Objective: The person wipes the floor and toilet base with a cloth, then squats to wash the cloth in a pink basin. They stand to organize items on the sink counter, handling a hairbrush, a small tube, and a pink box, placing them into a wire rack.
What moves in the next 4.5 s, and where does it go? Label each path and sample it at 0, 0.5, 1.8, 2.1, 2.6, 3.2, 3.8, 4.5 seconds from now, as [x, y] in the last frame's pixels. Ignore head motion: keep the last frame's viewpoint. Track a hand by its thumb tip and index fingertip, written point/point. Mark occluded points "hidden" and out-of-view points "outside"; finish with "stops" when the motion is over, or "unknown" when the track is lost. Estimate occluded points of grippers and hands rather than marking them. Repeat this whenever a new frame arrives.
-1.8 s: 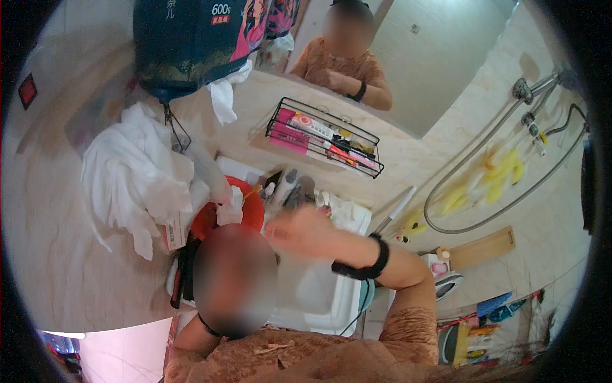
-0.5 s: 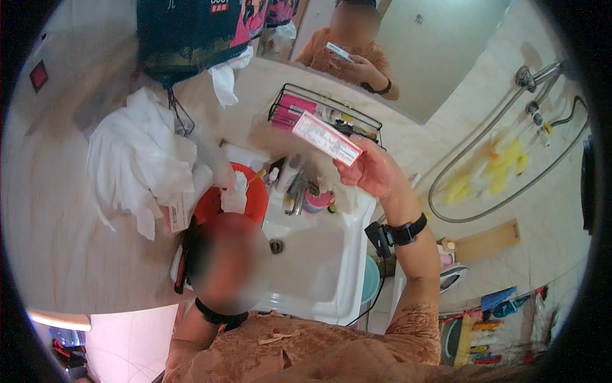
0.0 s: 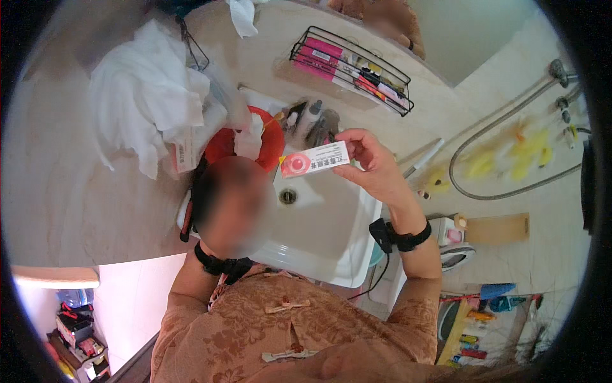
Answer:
small pink and white medicine box: [315, 160] [312, 175] [306, 195] [299, 201] [294, 194] [283, 193] [283, 192] [273, 195]
bunch of black hair ties: hidden [261, 191] [267, 196] [274, 195] [276, 190] [269, 188] [268, 187] [257, 189]
left hand: [254, 182]/[248, 168] [273, 189]/[267, 174] [278, 193]/[278, 187] [294, 210]/[292, 190] [287, 196]/[290, 177] [278, 193]/[283, 179] [278, 191]/[280, 174] [263, 193]/[269, 175]
right hand: [336, 169]/[338, 137] [334, 184]/[332, 150] [318, 189]/[306, 162] [304, 196]/[291, 174] [299, 187]/[289, 167] [437, 249]/[402, 281] [424, 260]/[383, 280] [375, 72]/[372, 70]

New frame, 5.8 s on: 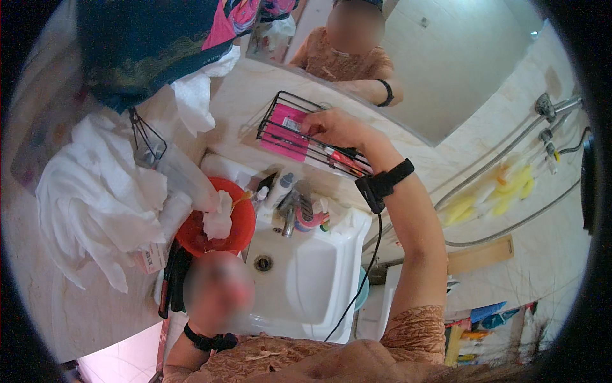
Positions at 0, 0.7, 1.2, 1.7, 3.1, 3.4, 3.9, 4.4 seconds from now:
small pink and white medicine box: [234, 283] [225, 282] [245, 281] [248, 285] [245, 281] [246, 282] [213, 287] [201, 321]
black hair clips: [352, 150] [352, 150] [352, 150] [352, 150] [343, 140] [341, 141] [365, 113] [399, 103]
left hand: [237, 294]/[232, 274] [226, 272]/[233, 263] [235, 275]/[249, 272] [260, 282]/[258, 271] [260, 282]/[259, 283] [254, 287]/[254, 304] [212, 297]/[220, 314] [198, 323]/[209, 328]
right hand: [314, 138]/[307, 131] [311, 231]/[299, 218] [282, 291]/[278, 286] [381, 152]/[378, 148] [346, 153]/[344, 137] [344, 154]/[333, 134] [366, 123]/[363, 101] [401, 111]/[406, 88]

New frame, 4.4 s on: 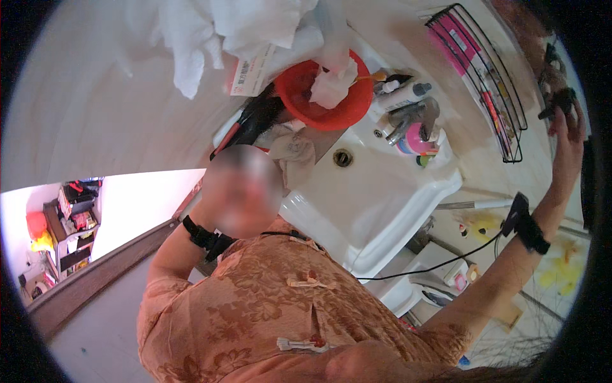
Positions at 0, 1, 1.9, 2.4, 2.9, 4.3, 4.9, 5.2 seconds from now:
small pink and white medicine box: [256, 180] [271, 171] [271, 150] stops
black hair clips: [560, 101] [298, 177] [291, 162] [292, 162] [291, 166] hidden [299, 186] [299, 186]
left hand: [251, 180]/[260, 191] [270, 167]/[271, 156] [275, 158]/[247, 136] [245, 144]/[239, 130] [239, 147]/[229, 131] [287, 181]/[292, 165] [288, 171]/[280, 160] [308, 188]/[307, 175]
right hand: [556, 110]/[566, 97] [299, 178]/[298, 166] [302, 176]/[301, 168] [278, 201]/[279, 193] [298, 166]/[299, 161] [311, 150]/[312, 130] [427, 184]/[429, 169] [523, 148]/[526, 136]

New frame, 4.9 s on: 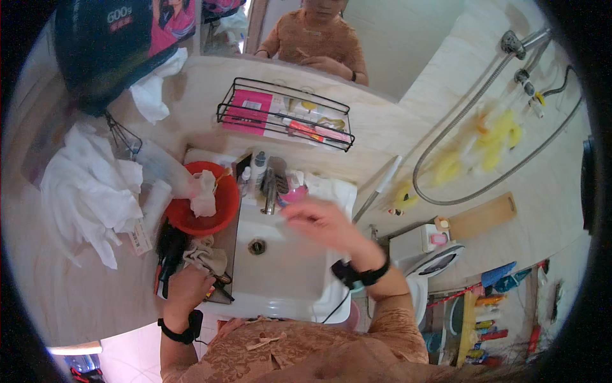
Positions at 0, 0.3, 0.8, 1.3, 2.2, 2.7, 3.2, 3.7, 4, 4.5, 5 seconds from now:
small yellowish ointment tube: [330, 123] [330, 123] [329, 119] [333, 115] [262, 229] [250, 246] [249, 244] [246, 245] [244, 241] hidden hidden
slim pale pink tube: [334, 135] [334, 135] [334, 135] [334, 135] [334, 135] [334, 135] [321, 105] [306, 105] [325, 84] [248, 231] [244, 235]
red tube with white cap: [302, 128] [302, 128] [302, 128] [302, 128] [302, 128] [302, 128] [302, 128] [302, 118] [309, 104] [259, 252] [253, 255]
left hand: [213, 284]/[204, 280] [226, 286]/[220, 278] [245, 286]/[240, 277] [251, 278]/[247, 271] [258, 230]/[263, 212] [254, 235]/[258, 234] [253, 235]/[257, 232] [250, 234]/[253, 232] [250, 233]/[252, 228] [258, 230]/[260, 222] [256, 235]/[256, 234]
right hand: [294, 223]/[287, 213] [353, 123]/[348, 114] [334, 127]/[330, 119] [334, 115]/[339, 110] [266, 222]/[260, 206] [343, 128]/[342, 123] [322, 118]/[327, 113] [304, 120]/[311, 113] [305, 112]/[306, 106] [262, 250]/[256, 226] [348, 128]/[346, 124]

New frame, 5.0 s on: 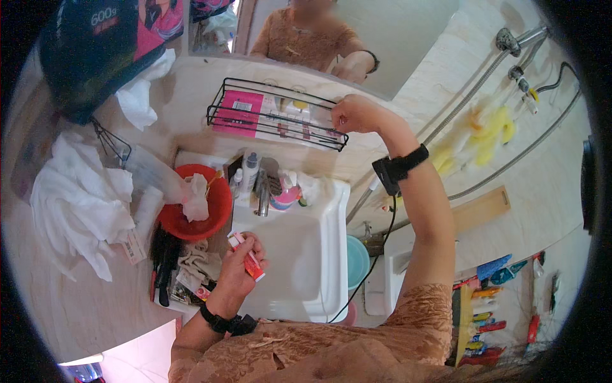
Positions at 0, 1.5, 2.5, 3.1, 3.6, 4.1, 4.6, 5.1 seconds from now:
slim pale pink tube: [239, 239] [236, 231] [224, 235] [225, 237] [223, 238] [211, 221] [200, 135] [196, 141]
red tube with white cap: [249, 259] [249, 251] [237, 259] [237, 263] [235, 263] [223, 245] [211, 157] [210, 166]
left hand: [251, 239]/[251, 238] [242, 231]/[246, 228] [232, 234]/[235, 239] [231, 238]/[233, 240] [229, 239]/[231, 241] [224, 220]/[219, 224] [215, 128]/[211, 140] [211, 141]/[208, 146]
right hand: [341, 127]/[339, 123] [259, 240]/[254, 232] [307, 144]/[307, 147] [344, 132]/[343, 136] [339, 128]/[338, 132] [342, 127]/[341, 133] [342, 126]/[338, 130] [343, 125]/[336, 129]

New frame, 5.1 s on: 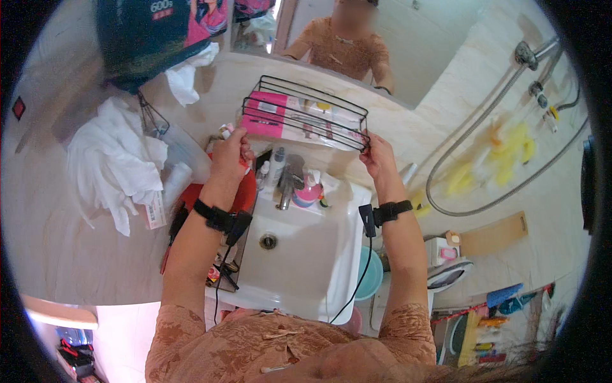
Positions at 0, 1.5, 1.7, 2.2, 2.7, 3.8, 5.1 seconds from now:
slim pale pink tube: [229, 128] [224, 212] [211, 224] [217, 248] [241, 239] [251, 207] hidden
red tube with white cap: [239, 153] [228, 231] [214, 242] [212, 254] [235, 247] [245, 209] hidden
flat pink and white plastic package: [302, 120] [280, 166] [273, 177] [284, 227] [302, 248] [280, 231] [309, 248]
left hand: [243, 131]/[240, 135] [239, 213]/[233, 215] [226, 224]/[220, 228] [229, 251]/[224, 253] [251, 245]/[246, 245] [254, 214]/[254, 213] [161, 200]/[160, 200]
right hand: [367, 130]/[361, 133] [339, 164]/[335, 167] [333, 177]/[327, 182] [338, 248]/[331, 253] [337, 281]/[329, 282] [305, 276]/[300, 273] [310, 267]/[310, 265]

